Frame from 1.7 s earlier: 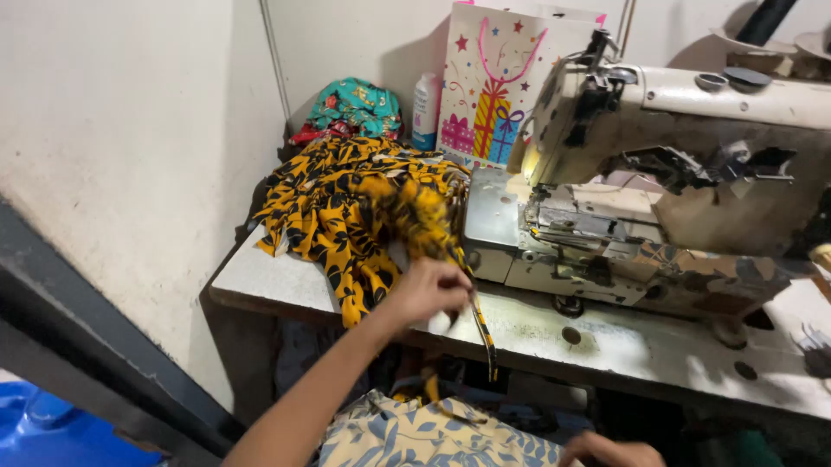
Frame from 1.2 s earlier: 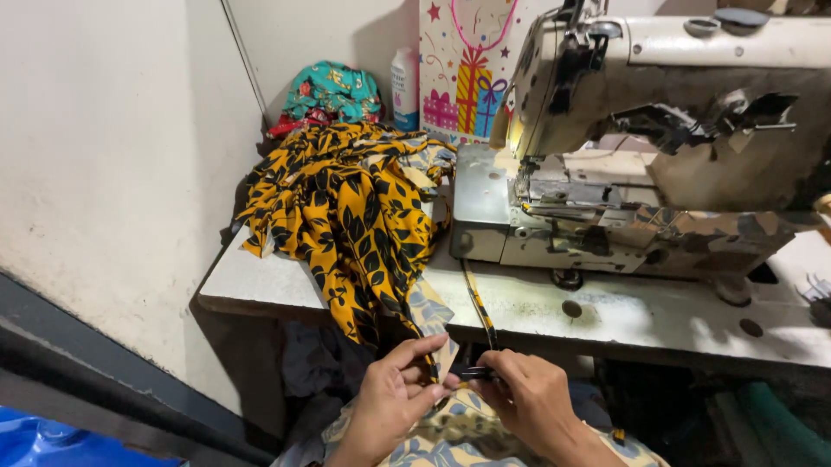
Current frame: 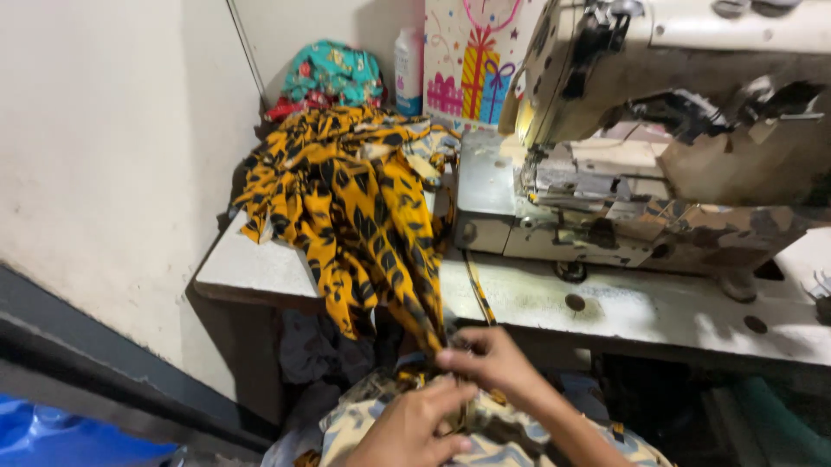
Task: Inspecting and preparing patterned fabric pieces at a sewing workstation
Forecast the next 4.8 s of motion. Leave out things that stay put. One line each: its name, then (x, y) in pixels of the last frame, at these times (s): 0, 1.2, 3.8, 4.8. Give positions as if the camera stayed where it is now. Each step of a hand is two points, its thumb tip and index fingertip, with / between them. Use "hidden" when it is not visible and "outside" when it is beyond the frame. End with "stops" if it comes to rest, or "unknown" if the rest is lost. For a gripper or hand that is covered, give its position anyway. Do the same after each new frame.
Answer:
black thread snips: hidden (530, 343) hidden (501, 382)
yellow leaf-print fabric piece: (390, 246) (453, 389) (464, 419) hidden
yellow leaf-print fabric piece: hidden (394, 205) (376, 215) (405, 260)
left hand: (470, 448)/(479, 393) (473, 361)/(472, 309) (379, 325)/(410, 301) (455, 398)/(473, 340)
right hand: (439, 356)/(447, 363) (527, 355)/(543, 337) (628, 438)/(629, 422) (491, 389)/(502, 375)

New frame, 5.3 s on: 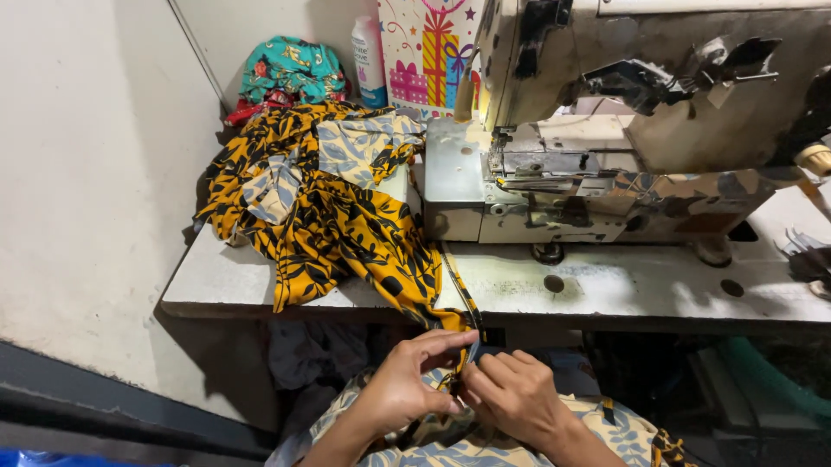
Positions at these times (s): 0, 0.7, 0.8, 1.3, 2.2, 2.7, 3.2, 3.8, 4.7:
black thread snips: (468, 379) (450, 386) (437, 417) (529, 401) (517, 350) (509, 365) (500, 360) (472, 369) (478, 366)
yellow leaf-print fabric piece: (383, 253) (382, 268) (379, 259) (436, 322) (468, 414) (493, 439) stops
yellow leaf-print fabric piece: hidden hidden hidden (309, 249) (367, 276) (379, 279) stops
left hand: (464, 411)/(477, 336) (437, 355)/(435, 352) (443, 322)/(438, 306) (406, 240)/(410, 236) (429, 337)/(435, 331) (449, 352)/(447, 344) (460, 372)/(472, 342) (467, 389)/(488, 350) (464, 398)/(488, 338)
right hand: (468, 377)/(475, 379) (429, 409)/(431, 406) (425, 431)/(423, 427) (514, 408)/(521, 405) (479, 347)/(488, 350) (474, 374)/(499, 376) (499, 365)/(507, 359) (468, 376)/(455, 370) (475, 374)/(489, 389)

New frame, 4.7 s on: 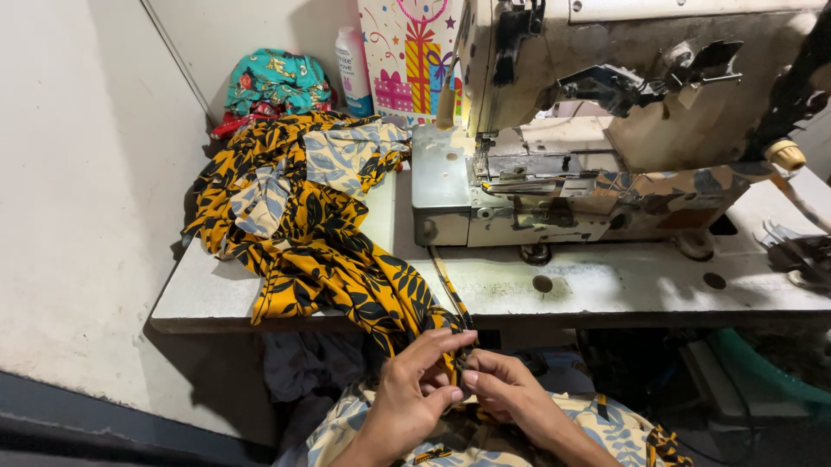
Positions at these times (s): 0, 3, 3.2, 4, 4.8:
yellow leaf-print fabric piece: hidden (315, 175) (325, 209) (343, 243) (340, 242)
left hand: (454, 397)/(475, 336) (329, 96)/(345, 89) (382, 307)/(402, 296) (428, 417)/(433, 348) (435, 439)/(442, 356)

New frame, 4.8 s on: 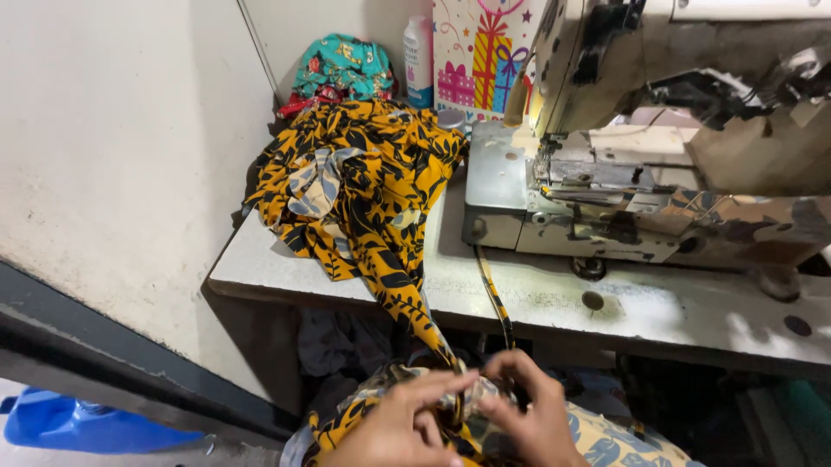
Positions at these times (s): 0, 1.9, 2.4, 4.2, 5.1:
black thread snips: (509, 389) (612, 443) hidden hidden (461, 382)
yellow leaf-print fabric piece: (390, 246) (465, 363) (461, 415) (469, 411) hidden
yellow leaf-print fabric piece: hidden (395, 199) (396, 211) (384, 222) (392, 251)
left hand: (463, 465)/(479, 378) (471, 356)/(478, 313) (466, 388)/(470, 335) (389, 319)/(370, 324) (430, 392)/(469, 338)
right hand: (478, 391)/(474, 375) (562, 423)/(558, 413) (472, 358)/(476, 357) (620, 441)/(626, 430) (453, 382)/(470, 375)

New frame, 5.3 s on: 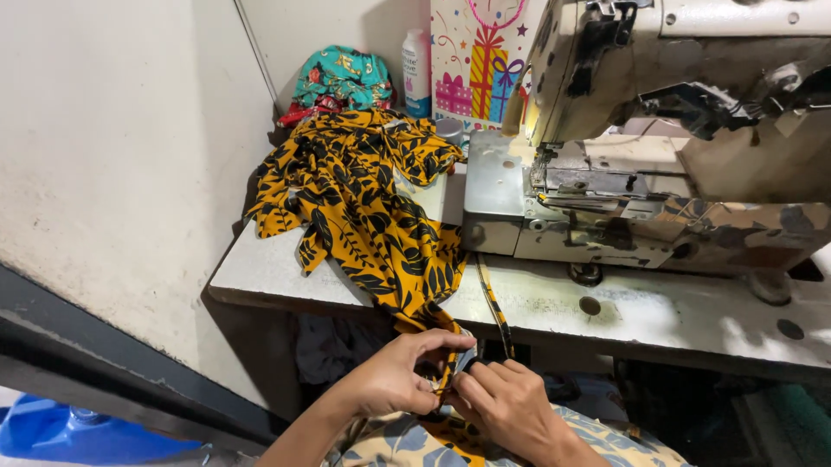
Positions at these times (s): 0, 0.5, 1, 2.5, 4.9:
yellow leaf-print fabric piece: (396, 253) (398, 258) (403, 265) (396, 302) (464, 429)
narrow yellow-black fabric strip: (495, 305) (495, 305) (495, 305) (493, 328) hidden
left hand: (432, 398)/(475, 345) (435, 412)/(477, 343) (455, 378)/(443, 377) (438, 386)/(435, 373) (383, 353)/(374, 322)
right hand: (447, 389)/(463, 388) (448, 395)/(468, 394) (436, 396)/(429, 395) (520, 339)/(521, 335) unknown

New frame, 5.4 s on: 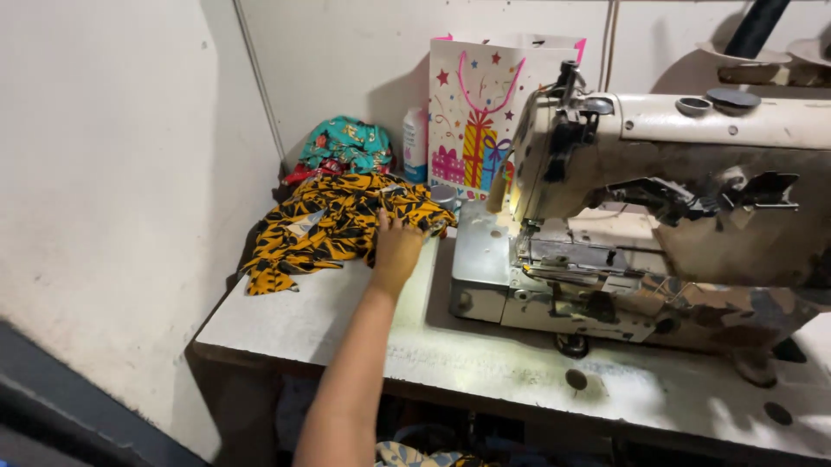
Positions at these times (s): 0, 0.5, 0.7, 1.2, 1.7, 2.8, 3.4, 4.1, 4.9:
black thread snips: hidden hidden (486, 410) (502, 439) (507, 448) hidden (475, 379) (475, 393) hidden
yellow leaf-print fabric piece: (383, 218) (402, 285) (391, 300) (381, 315) (381, 308) (388, 406) (384, 390) (382, 389) outside
yellow leaf-print fabric piece: hidden hidden hidden hidden hidden (385, 248) (380, 249) (378, 255) (360, 298)
left hand: (421, 238)/(418, 240) (458, 291)/(472, 212) (455, 363)/(458, 341) (443, 432)/(444, 400) outside/(458, 434) (457, 378)/(465, 354) (467, 396)/(471, 348) (480, 417)/(471, 355) outside

